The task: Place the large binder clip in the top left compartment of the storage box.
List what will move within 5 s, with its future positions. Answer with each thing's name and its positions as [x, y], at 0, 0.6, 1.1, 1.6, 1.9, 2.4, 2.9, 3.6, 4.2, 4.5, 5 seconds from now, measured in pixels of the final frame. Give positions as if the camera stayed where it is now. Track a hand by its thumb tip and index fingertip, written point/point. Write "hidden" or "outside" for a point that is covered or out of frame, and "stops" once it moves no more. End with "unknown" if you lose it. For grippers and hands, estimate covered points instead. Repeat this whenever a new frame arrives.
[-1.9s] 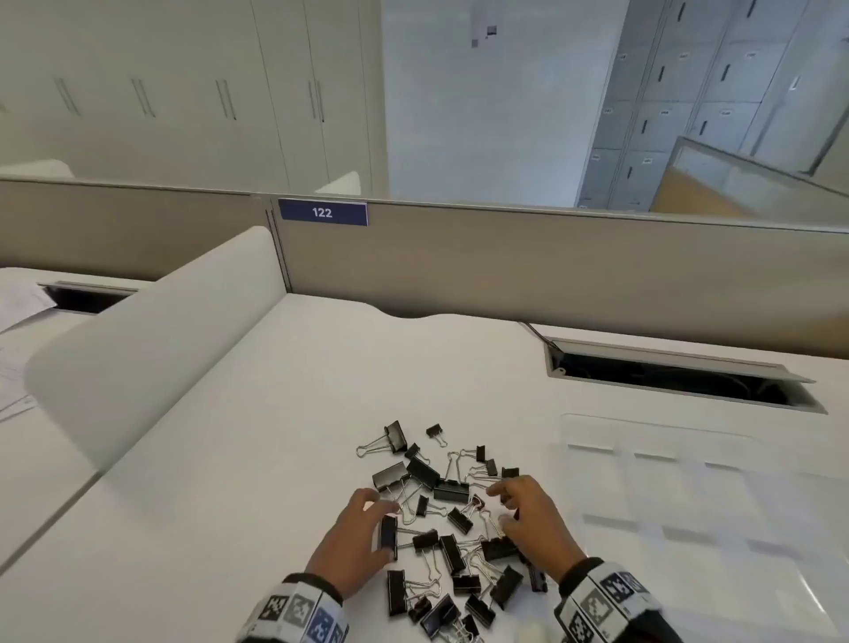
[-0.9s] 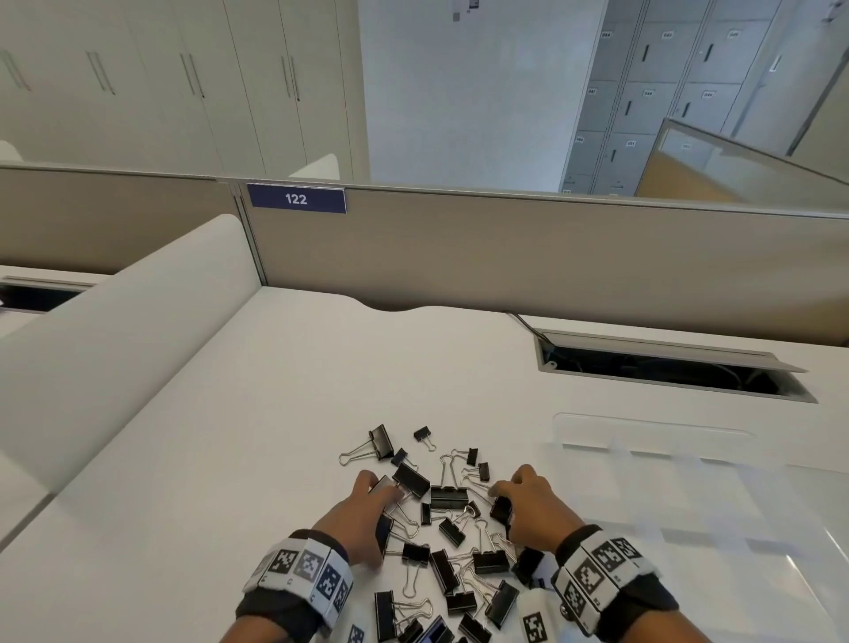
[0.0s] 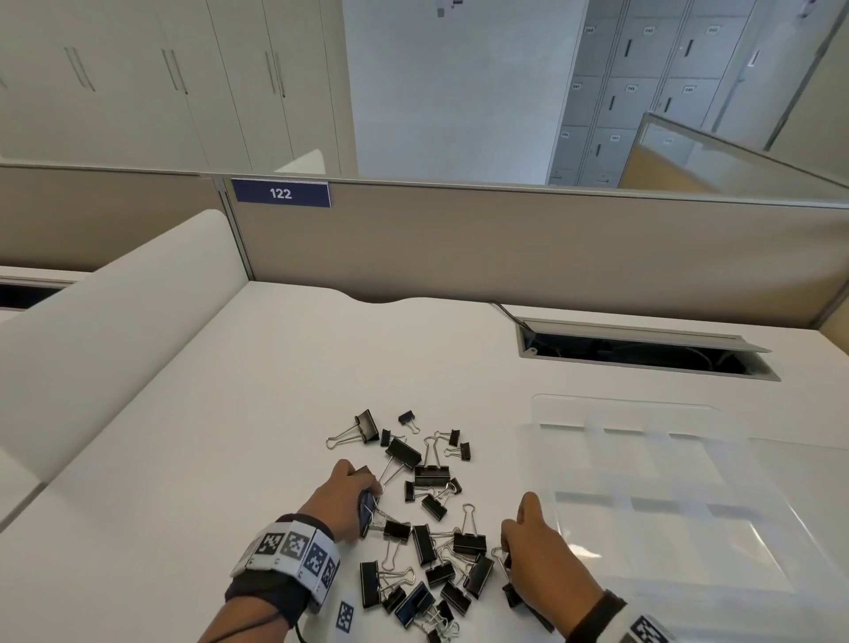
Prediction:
large black binder clip: [366, 513] [353, 505] [487, 471] [561, 443] [584, 438] [579, 461] [577, 459] [577, 459] [577, 459] [577, 459] hidden
large black binder clip: hidden hidden [495, 444] [562, 414] [567, 413] [563, 436] [552, 427] [559, 435] [559, 435] [559, 435] hidden
large black binder clip: [505, 506] [508, 520] [584, 453] [579, 467] [579, 467] [579, 467] [579, 467] [579, 467] [579, 467] [579, 467] hidden
large black binder clip: [366, 426] [366, 426] [366, 426] [366, 426] [366, 426] [366, 426] [366, 426] [366, 426] [368, 445] [386, 419] [579, 450]
large black binder clip: [403, 453] [403, 453] [403, 453] [403, 453] [403, 453] [403, 453] [403, 453] [403, 453] [393, 474] [441, 439] [503, 435]
left hand: [354, 528]/[379, 493] [340, 514]/[365, 483] [487, 495]/[506, 447] [559, 463]/[573, 423] [567, 455]/[576, 414] [542, 428]/[563, 421] [497, 435]/[518, 420] [377, 463]/[402, 435] [364, 455]/[376, 431] [393, 433]/[396, 404] [568, 446]/[584, 440]
right hand: [526, 553]/[510, 547] [504, 521]/[495, 505] [597, 454]/[577, 444] [615, 437]/[586, 428] [617, 436]/[609, 427] [591, 429]/[573, 421] [547, 431]/[538, 417] [495, 422]/[474, 425] [407, 467]/[395, 461] [440, 444]/[440, 424] [577, 413]/[596, 411]

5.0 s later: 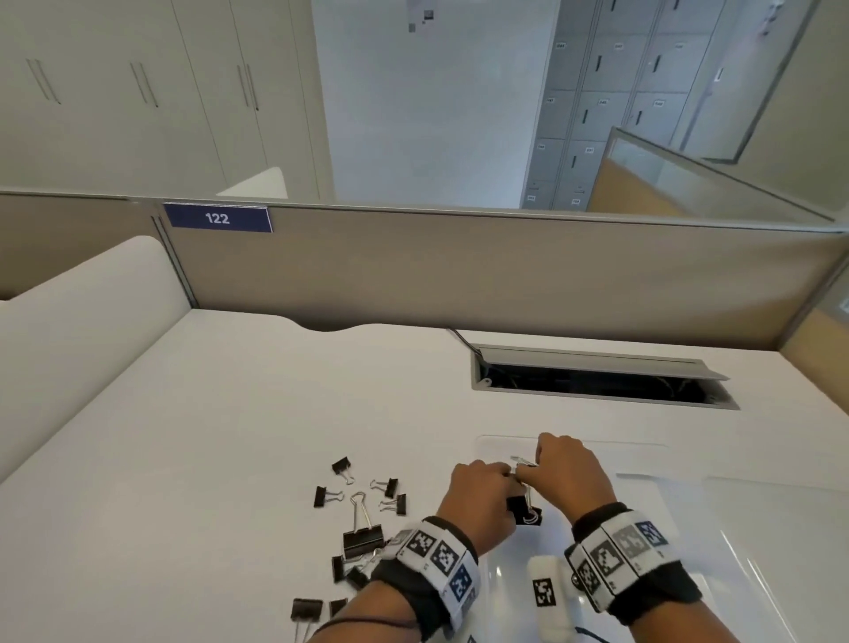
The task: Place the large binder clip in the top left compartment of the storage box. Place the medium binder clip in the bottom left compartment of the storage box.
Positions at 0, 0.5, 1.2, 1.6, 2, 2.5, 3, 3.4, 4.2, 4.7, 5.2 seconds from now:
large black binder clip: [438, 487] [503, 479] hidden hidden hidden hidden hidden hidden hidden hidden hidden
large black binder clip: [362, 540] [362, 540] [362, 540] [369, 548] [384, 524] [511, 513] hidden hidden hidden hidden hidden
medium black binder clip: [341, 622] [341, 622] [341, 622] [341, 622] [341, 622] [341, 623] [338, 626] outside [326, 636] [330, 633] [338, 618]
left hand: [504, 502]/[524, 493] [474, 489]/[498, 462] [363, 518]/[378, 494] [367, 559]/[370, 528] [359, 535]/[369, 512] outside/[358, 589] [347, 636]/[356, 593] outside/[334, 621] outside/[328, 611] outside/[335, 622] [304, 640]/[332, 608]
right hand: [517, 463]/[538, 459] [514, 456]/[532, 455] [524, 498]/[507, 497] [399, 536]/[385, 524] [403, 518]/[389, 506] [532, 512]/[516, 500] [474, 537]/[440, 522] outside/[376, 640] outside outside outside

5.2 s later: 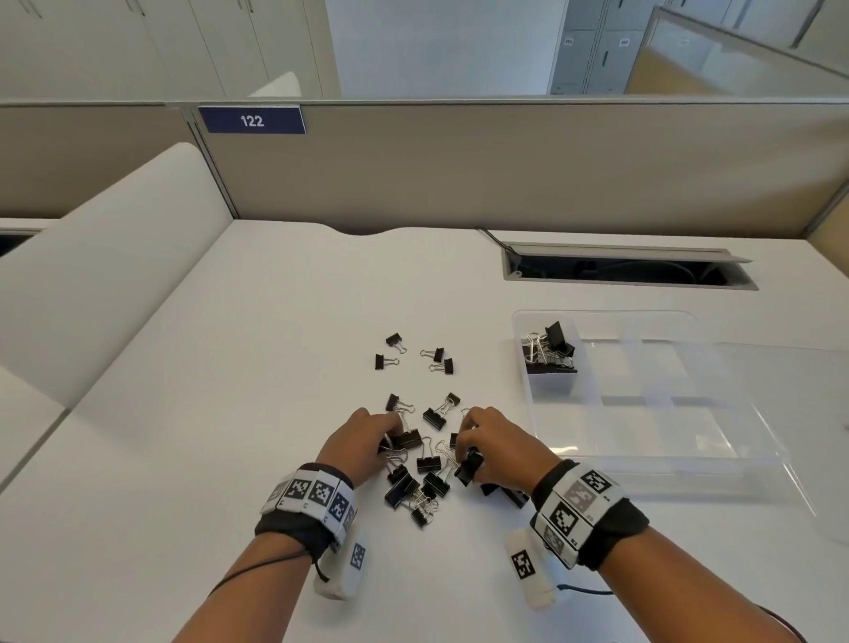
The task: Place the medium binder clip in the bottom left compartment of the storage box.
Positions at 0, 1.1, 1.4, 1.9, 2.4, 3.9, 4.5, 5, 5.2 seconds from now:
medium black binder clip: [406, 440] [411, 431] [409, 423] [570, 419] [566, 430] hidden hidden hidden hidden
medium black binder clip: [468, 468] [487, 466] [500, 455] [604, 422] [607, 415] hidden hidden hidden hidden
medium blue-black binder clip: [401, 491] [401, 491] [401, 491] [401, 491] [401, 491] [402, 478] [407, 416] [558, 404] [578, 414]
medium black binder clip: [490, 480] [490, 480] [490, 480] hidden hidden [479, 469] [523, 431] [620, 405] [617, 413]
left hand: [383, 451]/[402, 432] [400, 436]/[422, 420] [402, 427]/[416, 414] [564, 419]/[589, 411] [560, 424]/[584, 411] [404, 496]/[413, 468] [421, 414]/[422, 406] [569, 404]/[576, 392] [549, 396]/[566, 379]
right hand: [469, 475]/[458, 458] [491, 476]/[478, 459] [506, 465]/[493, 448] [612, 439]/[596, 416] [614, 429]/[596, 410] [484, 468]/[464, 462] [526, 446]/[505, 429] [619, 419]/[600, 402] [616, 424]/[596, 409]

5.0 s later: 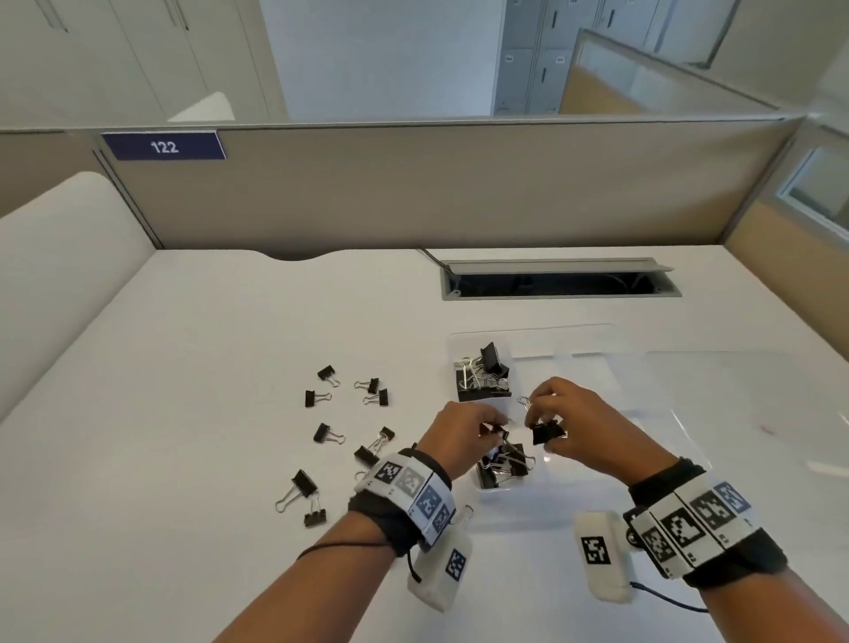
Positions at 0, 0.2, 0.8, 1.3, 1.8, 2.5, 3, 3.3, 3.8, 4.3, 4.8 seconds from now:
medium blue-black binder clip: [492, 431] [514, 438] stops
medium black binder clip: [547, 431] [544, 439] [490, 447] [498, 439] stops
small black binder clip: [366, 456] [366, 456] [366, 456] [366, 456] [370, 458] [357, 469] [352, 456] [404, 423] [571, 425] hidden hidden
small black binder clip: [417, 456] [417, 456] [417, 456] hidden hidden [424, 481] [423, 478] [496, 433] [602, 439] [558, 451] [558, 451]
small black binder clip: [361, 503] [361, 503] [361, 503] [361, 503] [361, 503] [361, 503] [361, 503] [361, 503] [361, 503] [361, 503] [394, 524]
left hand: [498, 433]/[506, 420] [479, 426]/[495, 406] [304, 468]/[321, 447] [321, 485]/[335, 467] [357, 453]/[383, 438] [352, 474]/[371, 445] [350, 458]/[358, 455] [410, 441]/[415, 424] [577, 440]/[591, 426] [520, 431]/[534, 425] [417, 537]/[396, 499]
right hand: [546, 446]/[526, 430] [544, 452]/[524, 437] [500, 450]/[471, 433] [424, 461]/[409, 455] [432, 461]/[416, 457] [436, 480]/[421, 470] [427, 480]/[417, 465] [477, 445]/[479, 411] [588, 450]/[585, 422] [558, 438]/[546, 413] [459, 519]/[430, 516]

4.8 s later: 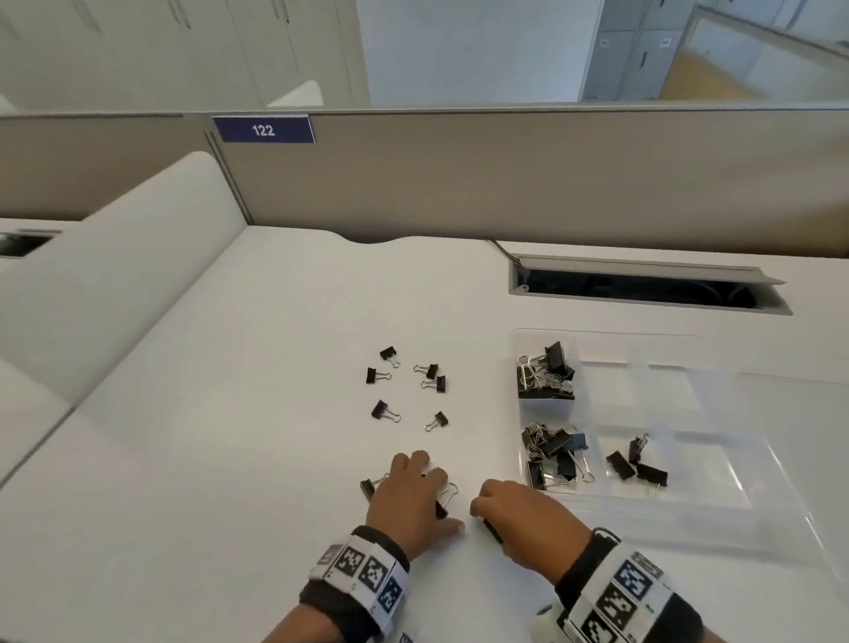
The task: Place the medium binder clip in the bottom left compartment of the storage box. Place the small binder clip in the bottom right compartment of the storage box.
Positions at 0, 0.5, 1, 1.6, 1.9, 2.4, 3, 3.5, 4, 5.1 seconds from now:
small black binder clip: [492, 530] [482, 520] [501, 488] [526, 467] [592, 435] [662, 444] hidden hidden hidden hidden
small black binder clip: [439, 508] [438, 482] [435, 465] [444, 438] [493, 400] [637, 428] hidden hidden hidden hidden
small black binder clip: [367, 489] [367, 489] [367, 489] [367, 489] [367, 489] [367, 489] [367, 489] [367, 489] [378, 480] [383, 408]
tiny black binder clip: [432, 371] [432, 371] [432, 371] [432, 371] [432, 371] [432, 371] [432, 371] [432, 371] [432, 371] [416, 366]
left hand: [461, 524]/[443, 484] [429, 480]/[432, 474] [438, 472]/[432, 471] [454, 441]/[449, 431] [513, 403]/[509, 386] [655, 439]/[649, 418] [615, 427]/[613, 428] [405, 427]/[411, 416] [371, 487]/[382, 469] [379, 409]/[388, 400]
right hand: [506, 514]/[476, 506] [492, 517]/[477, 509] [494, 499]/[486, 474] [522, 481]/[515, 454] [589, 449]/[584, 419] [664, 459]/[660, 429] [624, 444]/[606, 415] [461, 439]/[441, 415] [416, 482]/[401, 464] [423, 369]/[419, 371]

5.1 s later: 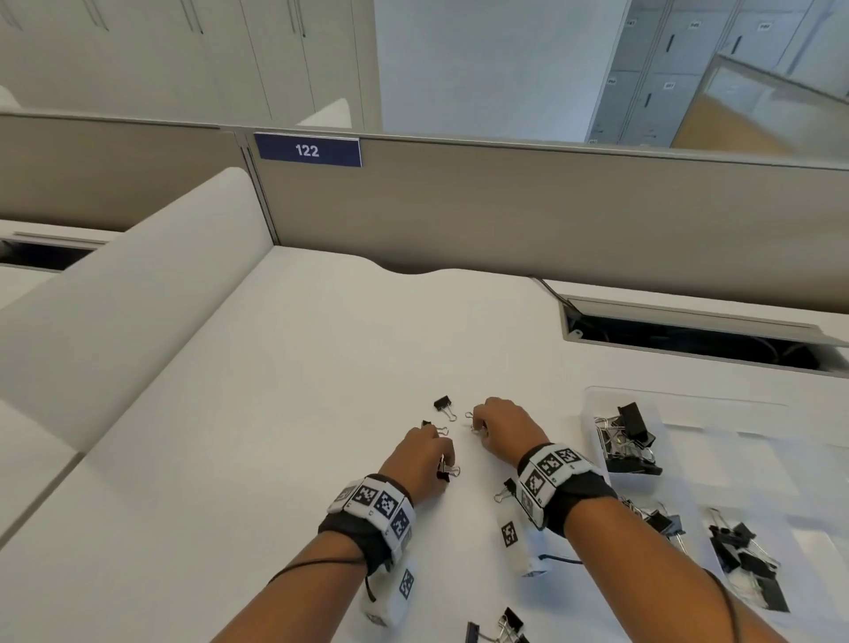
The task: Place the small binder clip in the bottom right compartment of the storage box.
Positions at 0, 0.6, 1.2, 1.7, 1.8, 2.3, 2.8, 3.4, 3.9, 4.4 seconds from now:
tiny black binder clip: [443, 403] [444, 404] [449, 438] [469, 444] [473, 446] [474, 468] [547, 422] [738, 436] hidden hidden
tiny black binder clip: [427, 426] [429, 442] [432, 437] hidden hidden hidden [505, 450] [694, 423] hidden hidden
left hand: [439, 472]/[448, 460] [421, 449]/[443, 424] [423, 440]/[435, 435] [460, 497]/[460, 492] [473, 529]/[461, 498] [458, 515]/[460, 502] [510, 466]/[510, 453] [711, 446]/[708, 435] [687, 443]/[697, 422] [515, 547]/[515, 540]
right hand: [487, 426]/[480, 427] [463, 423]/[434, 412] [452, 439]/[445, 437] [478, 447]/[466, 440] [482, 446]/[470, 444] [488, 460]/[483, 461] [551, 435]/[543, 426] [736, 448]/[729, 443] [718, 444]/[697, 435] [535, 503]/[503, 479]

